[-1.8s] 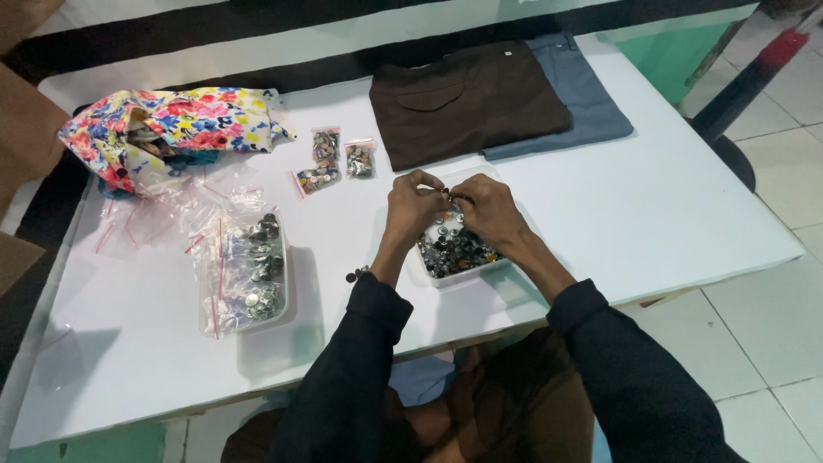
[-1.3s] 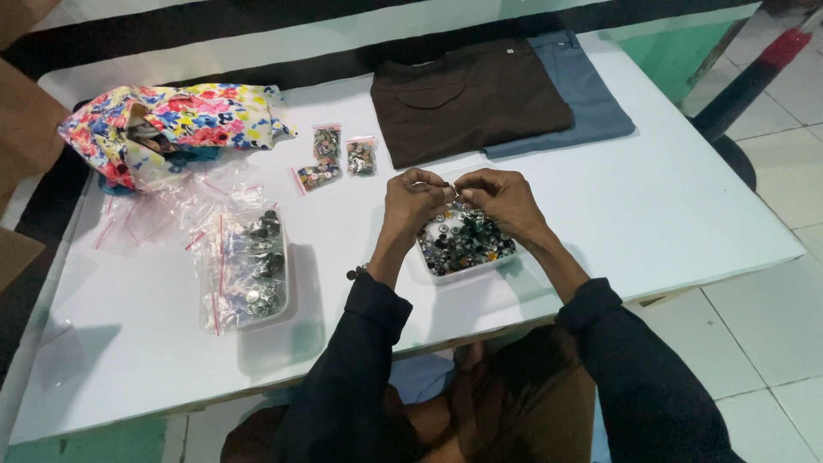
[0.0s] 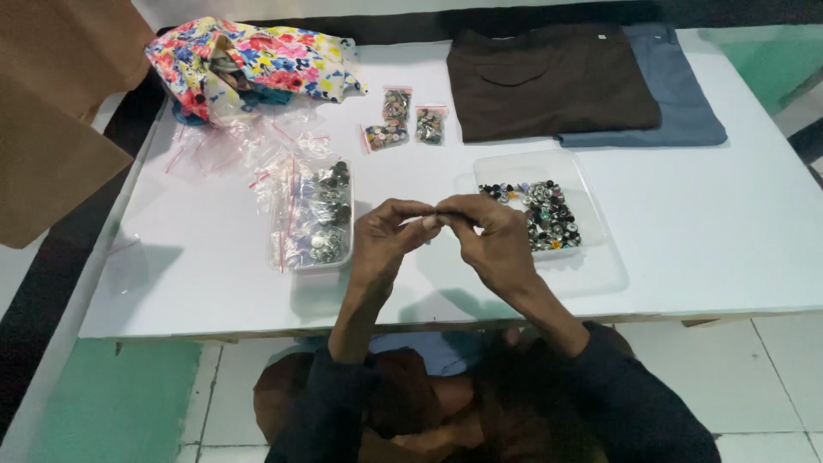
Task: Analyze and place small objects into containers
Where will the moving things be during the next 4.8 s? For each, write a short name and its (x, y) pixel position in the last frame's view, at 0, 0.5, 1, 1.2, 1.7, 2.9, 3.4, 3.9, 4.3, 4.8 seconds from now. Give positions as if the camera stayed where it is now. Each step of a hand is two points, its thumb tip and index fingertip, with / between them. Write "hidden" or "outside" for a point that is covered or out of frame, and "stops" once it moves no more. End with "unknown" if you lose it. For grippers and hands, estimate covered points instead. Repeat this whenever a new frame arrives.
left hand: (435, 220)/(429, 208) (409, 260)/(408, 251) (416, 252)/(408, 231) (418, 252)/(414, 232) (415, 247)/(413, 236) (410, 249)/(412, 230) (404, 244)/(410, 238) (415, 255)/(409, 228) (417, 258)/(411, 231) (498, 214)/(521, 206)
right hand: (444, 215)/(436, 208) (422, 257)/(418, 248) (424, 254)/(429, 228) (427, 253)/(427, 229) (426, 254)/(435, 231) (433, 242)/(432, 227) (434, 244)/(436, 225) (423, 251)/(429, 225) (426, 258)/(423, 233) (517, 211)/(513, 201)

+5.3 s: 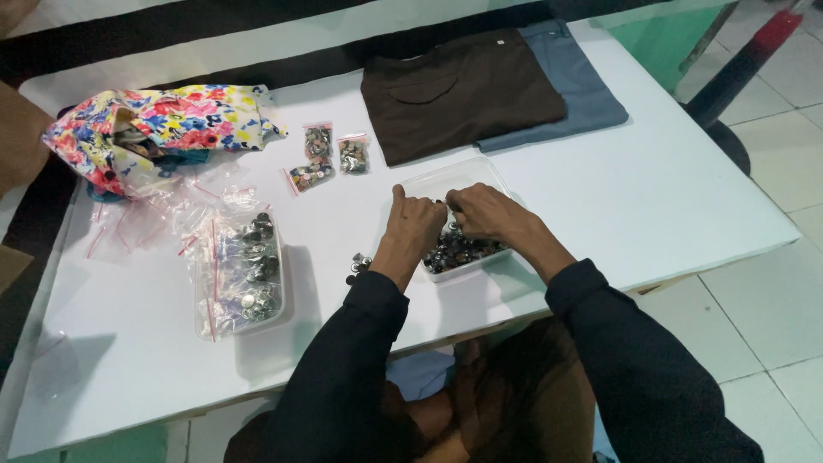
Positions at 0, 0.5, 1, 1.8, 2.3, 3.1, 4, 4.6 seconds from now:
left hand: (425, 220)/(435, 222) (437, 211)/(444, 211) (433, 216)/(437, 199) (428, 219)/(439, 208) (428, 190)/(432, 177) (352, 284)/(350, 279) (351, 283)/(335, 264) (352, 284)/(340, 264)
right hand: (461, 216)/(459, 211) (460, 210)/(444, 203) (452, 213)/(440, 195) (459, 215)/(457, 215) (434, 183)/(429, 183) (365, 283)/(361, 272) (363, 279)/(358, 247) (354, 279)/(351, 257)

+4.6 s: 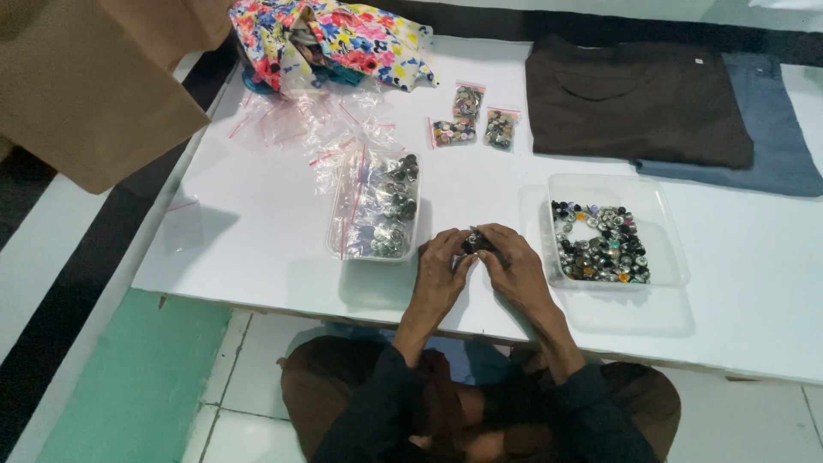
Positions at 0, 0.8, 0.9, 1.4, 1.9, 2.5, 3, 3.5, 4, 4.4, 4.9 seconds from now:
small clear zip bag: (184, 225) (184, 225) (184, 225) (184, 225) (213, 243) (309, 359) (443, 307) (454, 302) (482, 290) stops
left hand: (476, 256)/(472, 232) (435, 307)/(426, 301) (380, 314)/(377, 312) (190, 256)/(160, 240) (202, 283)/(190, 261) (297, 367)/(294, 363) (435, 295)/(430, 299) (433, 282)/(431, 287) (489, 312)/(481, 296) (480, 293)/(483, 292) (475, 282)/(480, 285)
right hand: (478, 252)/(480, 229) (448, 290)/(450, 281) (403, 316)/(400, 307) (198, 288)/(165, 255) (203, 272)/(190, 252) (313, 369)/(318, 365) (460, 318)/(461, 305) (474, 306)/(472, 306) (491, 314)/(484, 304) (485, 302)/(478, 300) (506, 305)/(480, 290)

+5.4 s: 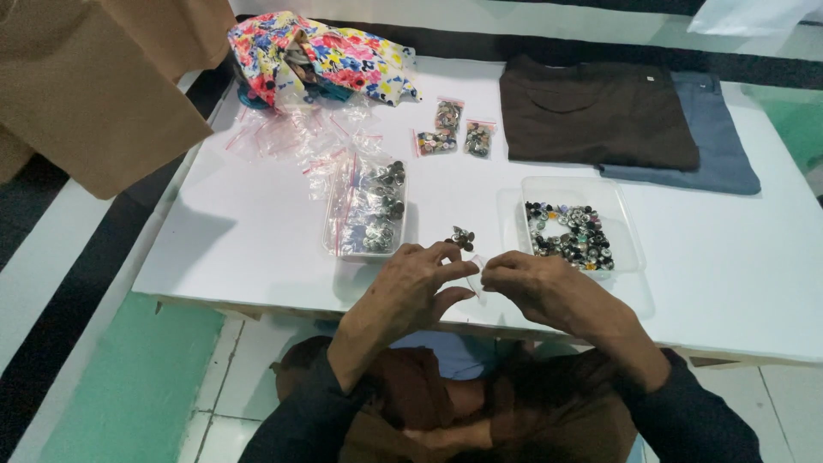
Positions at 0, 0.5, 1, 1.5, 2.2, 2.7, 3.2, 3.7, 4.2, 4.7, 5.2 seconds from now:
small clear zip bag: (476, 278) (466, 300) (460, 278) (458, 250) (449, 243) (439, 242) (445, 243) (444, 248) (434, 234) stops
left hand: (470, 293)/(480, 269) (462, 309)/(456, 301) (454, 274)/(450, 273) (445, 238)/(446, 241) (438, 250)/(441, 245) (431, 247)/(433, 243) (438, 247)/(440, 241) (438, 237)/(437, 237) (424, 232)/(428, 229) stops
right hand: (494, 284)/(482, 288) (480, 296)/(472, 295) (469, 283)/(468, 276) (467, 248)/(455, 234) (475, 246)/(470, 238) (476, 235)/(474, 229) (460, 238)/(448, 231) (462, 245)/(455, 239) (470, 244)/(460, 233) (471, 247)/(457, 236) (470, 240)/(464, 235)

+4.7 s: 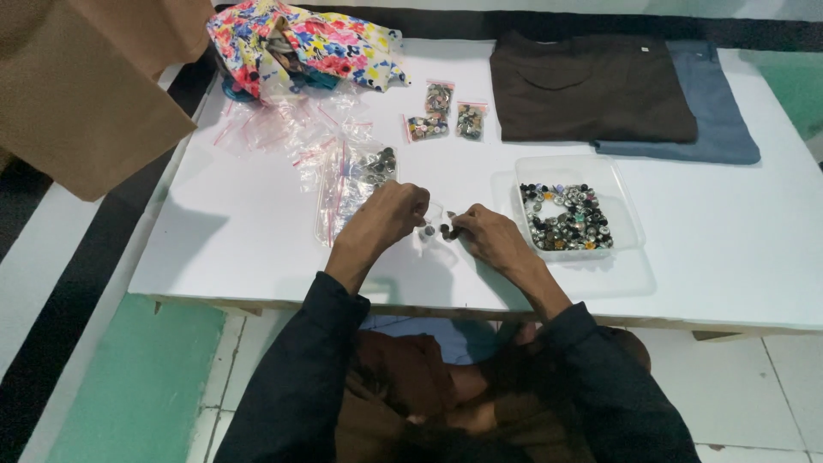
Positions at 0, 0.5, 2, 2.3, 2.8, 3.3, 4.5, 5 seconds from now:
small bunch of dark and metallic buttons: (450, 229) (450, 230) (447, 232) (443, 233) (444, 233) (443, 231) (430, 231) (429, 229)
right hand: (467, 233)/(452, 222) (466, 225)/(459, 220) (460, 215)/(459, 206) (440, 211)/(434, 200) (458, 217)/(453, 209) (451, 235)/(450, 224) (455, 225)/(444, 214) (440, 234)/(437, 226)

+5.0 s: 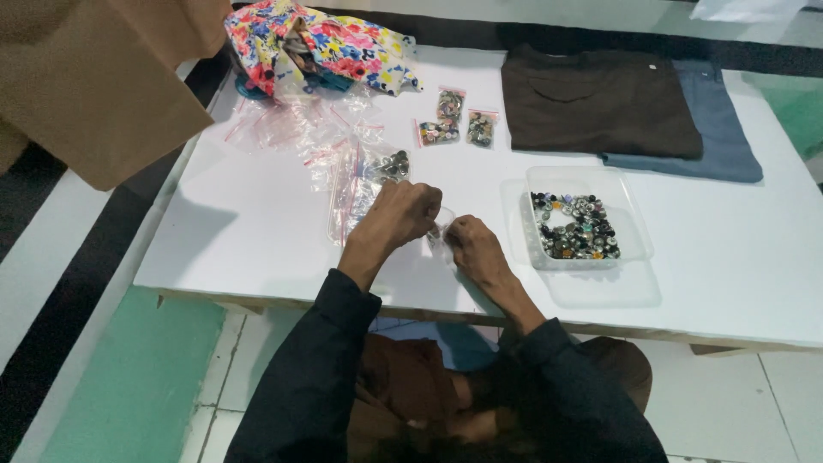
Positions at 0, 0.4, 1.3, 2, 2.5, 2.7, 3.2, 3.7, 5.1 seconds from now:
small clear zip bag: (440, 224) (447, 226) (461, 240) (461, 239) (462, 237) (463, 238) (388, 174) stops
small bunch of dark and metallic buttons: (438, 233) (447, 232) (457, 249) (459, 252) (473, 246) (478, 242) (399, 172) (386, 175) (386, 175)
left hand: (425, 220)/(429, 219) (436, 216)/(440, 216) (458, 229)/(456, 217) (457, 221)/(454, 224) (442, 221)/(440, 229) (440, 229)/(438, 235) (368, 172)/(360, 174) (380, 169)/(374, 157) (365, 161)/(362, 149)
right hand: (450, 238)/(447, 231) (456, 219)/(453, 204) (474, 236)/(475, 202) (473, 247)/(472, 232) (475, 250)/(481, 231) (483, 245)/(487, 234) (400, 174)/(404, 172) (385, 186)/(385, 159) (393, 190)/(399, 151)

